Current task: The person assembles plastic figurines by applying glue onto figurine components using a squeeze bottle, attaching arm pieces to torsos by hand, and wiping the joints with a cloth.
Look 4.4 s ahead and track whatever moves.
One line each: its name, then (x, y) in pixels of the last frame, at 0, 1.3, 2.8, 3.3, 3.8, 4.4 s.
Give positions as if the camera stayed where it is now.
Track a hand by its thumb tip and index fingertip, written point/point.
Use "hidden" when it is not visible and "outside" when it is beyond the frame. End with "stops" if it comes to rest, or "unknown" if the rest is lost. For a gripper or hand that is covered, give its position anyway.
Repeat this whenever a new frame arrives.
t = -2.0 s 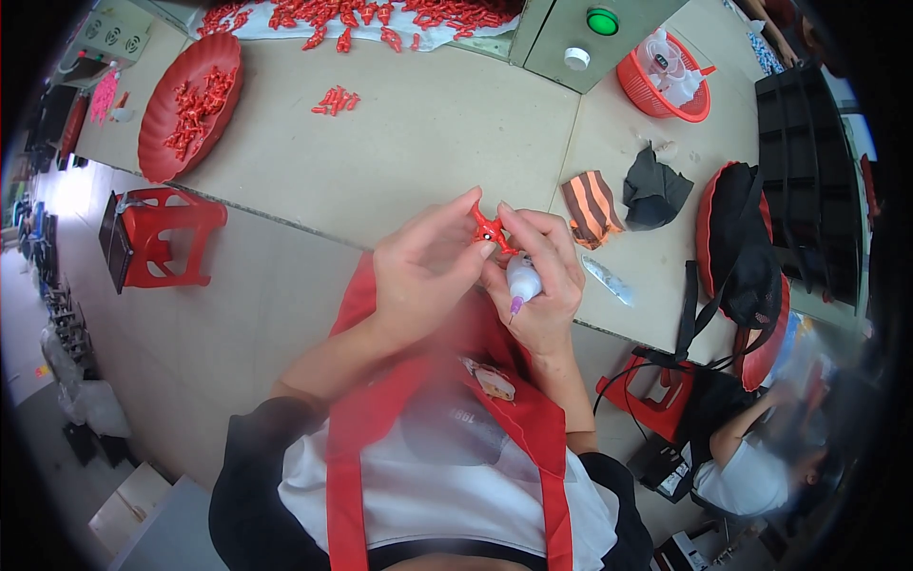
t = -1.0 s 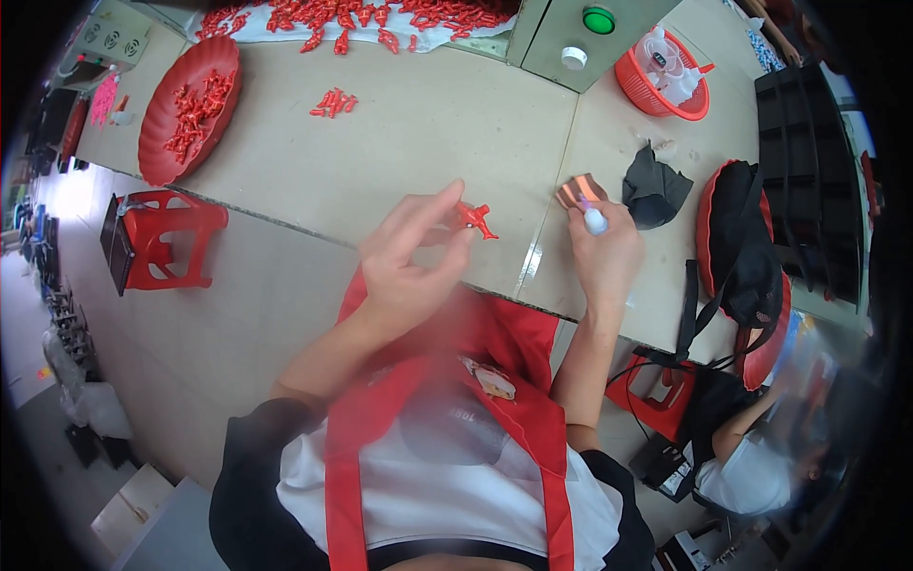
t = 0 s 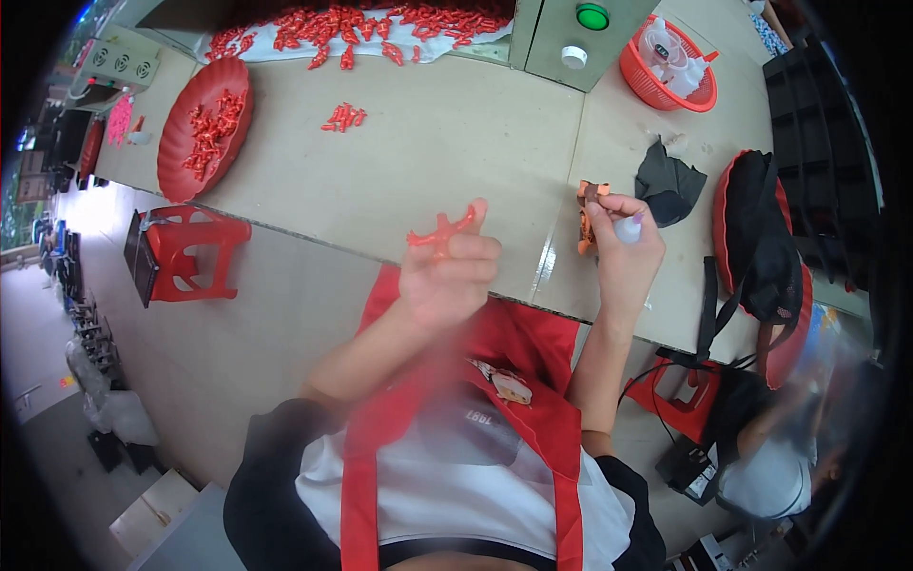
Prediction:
white squeeze glue bottle with purple nozzle: (628, 228) (605, 228) (660, 253) (633, 249) (593, 260) (583, 315)
orange and brown striped cloth: (589, 211) (573, 213) (627, 210) (640, 202) (627, 208) (627, 208)
red plastic figurine torso: hidden hidden hidden (430, 102) (491, 216) (487, 206)
left hand: (425, 247)/(484, 198) (415, 243)/(472, 195) (338, 4)/(329, 2) (403, 88)/(429, 67) (481, 224)/(499, 185) (478, 218)/(489, 187)
right hand: (596, 205)/(604, 202) (577, 207)/(584, 206) (631, 230)/(642, 223) (610, 242)/(633, 214) (576, 276)/(606, 235) (545, 315)/(583, 267)

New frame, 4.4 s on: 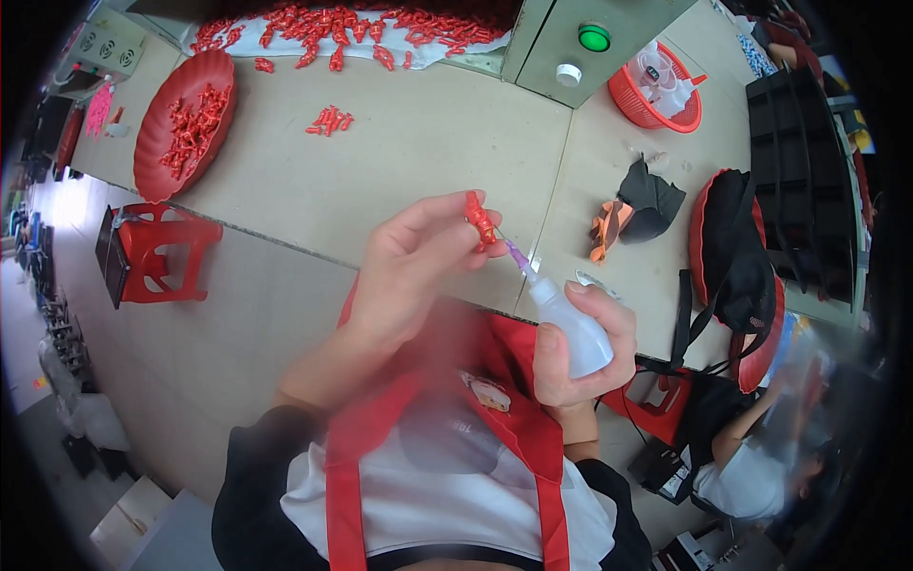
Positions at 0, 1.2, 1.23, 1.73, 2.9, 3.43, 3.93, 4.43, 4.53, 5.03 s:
white squeeze glue bottle with purple nozzle: (573, 331) (560, 328) (560, 328) (555, 333) (420, 55) (430, 63) (526, 228) (522, 282) (509, 300) (512, 305)
red plastic figurine torso: (479, 221) (476, 233) (476, 233) (474, 234) (344, 203) (353, 202) (430, 215) (444, 224) (443, 225) (439, 233)
small red figurine arm piece: hidden hidden hidden hidden hidden hidden (449, 219) (456, 233) (451, 237) (447, 244)
left hand: (471, 233)/(481, 202) (458, 232)/(476, 210) (458, 232)/(476, 210) (453, 230)/(473, 207) (324, 211)/(350, 184) (329, 207)/(356, 185) (409, 217)/(428, 192) (428, 235)/(434, 200) (430, 238)/(435, 204) (426, 244)/(434, 217)
right hand: (536, 331)/(574, 285) (529, 315)/(562, 284) (529, 315)/(561, 283) (525, 319)/(553, 291) (416, 64)/(428, 46) (419, 72)/(427, 67) (462, 230)/(457, 216) (470, 244)/(474, 236) (469, 248)/(473, 241) (461, 257)/(464, 249)

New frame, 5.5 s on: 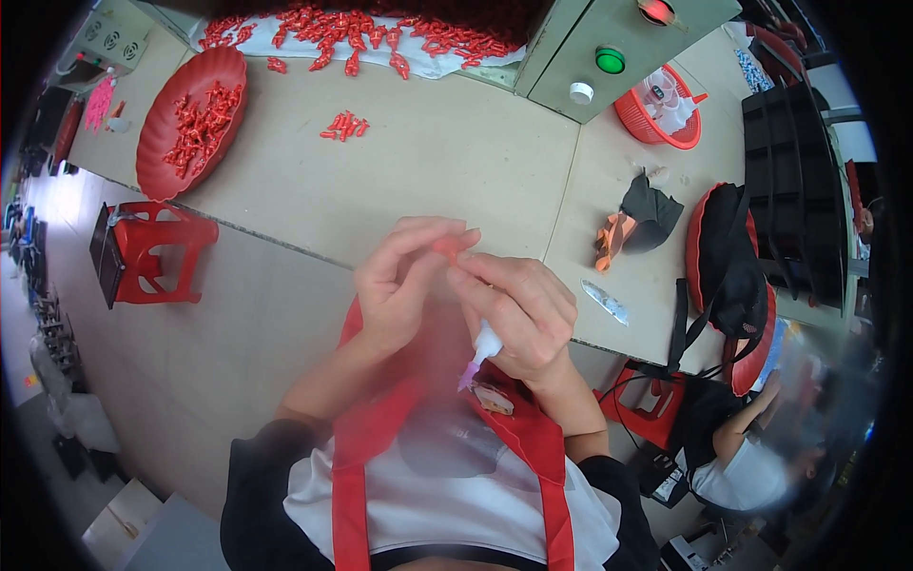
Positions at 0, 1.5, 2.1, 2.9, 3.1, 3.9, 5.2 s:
white squeeze glue bottle with purple nozzle: (486, 343) (547, 261) (548, 257) (544, 256) (544, 255) (551, 243) (552, 253)
red plastic figurine torso: (447, 247) (461, 256) (459, 273) (459, 270) (460, 269) (466, 251) (465, 268)
left hand: (436, 254)/(448, 227) (443, 258)/(458, 238) (444, 270)/(462, 244) (440, 268)/(461, 246) (439, 265)/(461, 245) (438, 239)/(473, 233) (443, 261)/(481, 249)
right hand: (468, 286)/(465, 275) (491, 262)/(493, 250) (485, 268)/(492, 256) (486, 266)/(491, 255) (487, 264)/(491, 254) (494, 242)/(497, 234) (493, 263)/(496, 251)

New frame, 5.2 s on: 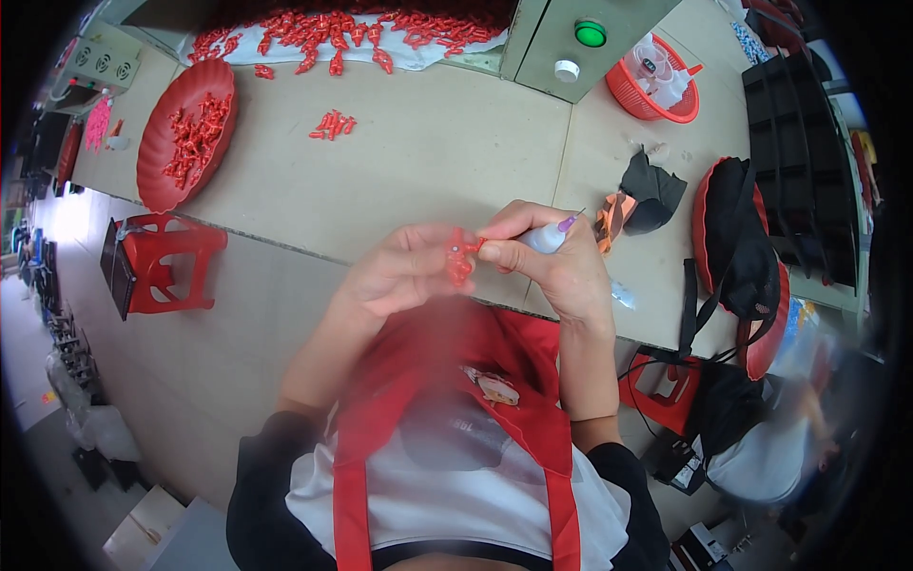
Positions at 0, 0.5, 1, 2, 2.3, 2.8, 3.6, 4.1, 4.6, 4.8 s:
white squeeze glue bottle with purple nozzle: (545, 237) (548, 242) (580, 240) (596, 260) (588, 255) (580, 245) (557, 248) (544, 263) (620, 240) (599, 224)
orange and brown striped cloth: (613, 218) (613, 218) (613, 218) (554, 217) (594, 207) (594, 207) (594, 207) (594, 207) (596, 193) (587, 195)
red plastic figurine torso: (458, 257) (459, 265) (472, 258) (489, 246) (504, 256) (498, 251) (479, 257) (465, 284) (496, 239) (489, 241)
small red figurine arm piece: (475, 246) (483, 244) (491, 243) (502, 228) (521, 241) (513, 240) hidden hidden (516, 225) (505, 224)
left hand: (434, 251)/(473, 237) (441, 262)/(468, 251) (451, 254)/(479, 244) (479, 252)/(487, 219) (489, 250)/(504, 229) (482, 250)/(493, 233) (471, 257)/(480, 231) (461, 286)/(466, 259) (482, 236)/(500, 214) (473, 240)/(499, 218)
right hand: (484, 250)/(487, 238) (492, 260)/(496, 239) (541, 236)/(544, 228) (575, 237)/(578, 220) (541, 242)/(534, 230) (529, 241)/(525, 233) (517, 248)/(508, 242) (501, 262)/(493, 256) (597, 218)/(604, 209) (592, 218)/(598, 210)

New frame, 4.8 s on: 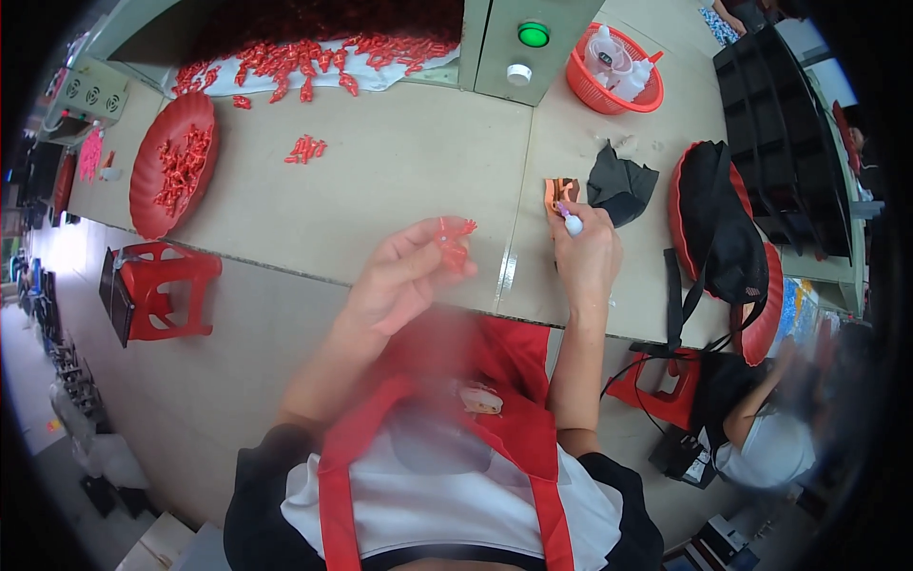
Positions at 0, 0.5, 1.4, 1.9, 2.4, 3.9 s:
white squeeze glue bottle with purple nozzle: (572, 223) (540, 282) (560, 271) (555, 276) (560, 283) (567, 259)
orange and brown striped cloth: (561, 196) (503, 227) (559, 213) stops
red plastic figurine torso: (452, 247) (455, 241) (475, 263) (470, 267) (470, 267) (479, 252)
small red figurine arm piece: (466, 228) (468, 224) (491, 257) (488, 263) hidden hidden
left hand: (435, 246)/(461, 224) (443, 244)/(455, 218) (460, 267)/(470, 247) (457, 271)/(466, 255) (453, 274)/(459, 259) (460, 252)/(468, 236)
right hand: (564, 217)/(570, 209) (525, 249)/(521, 230) (508, 263)/(506, 250) (504, 269)/(501, 257) (504, 271)/(500, 264) (514, 248)/(508, 240)

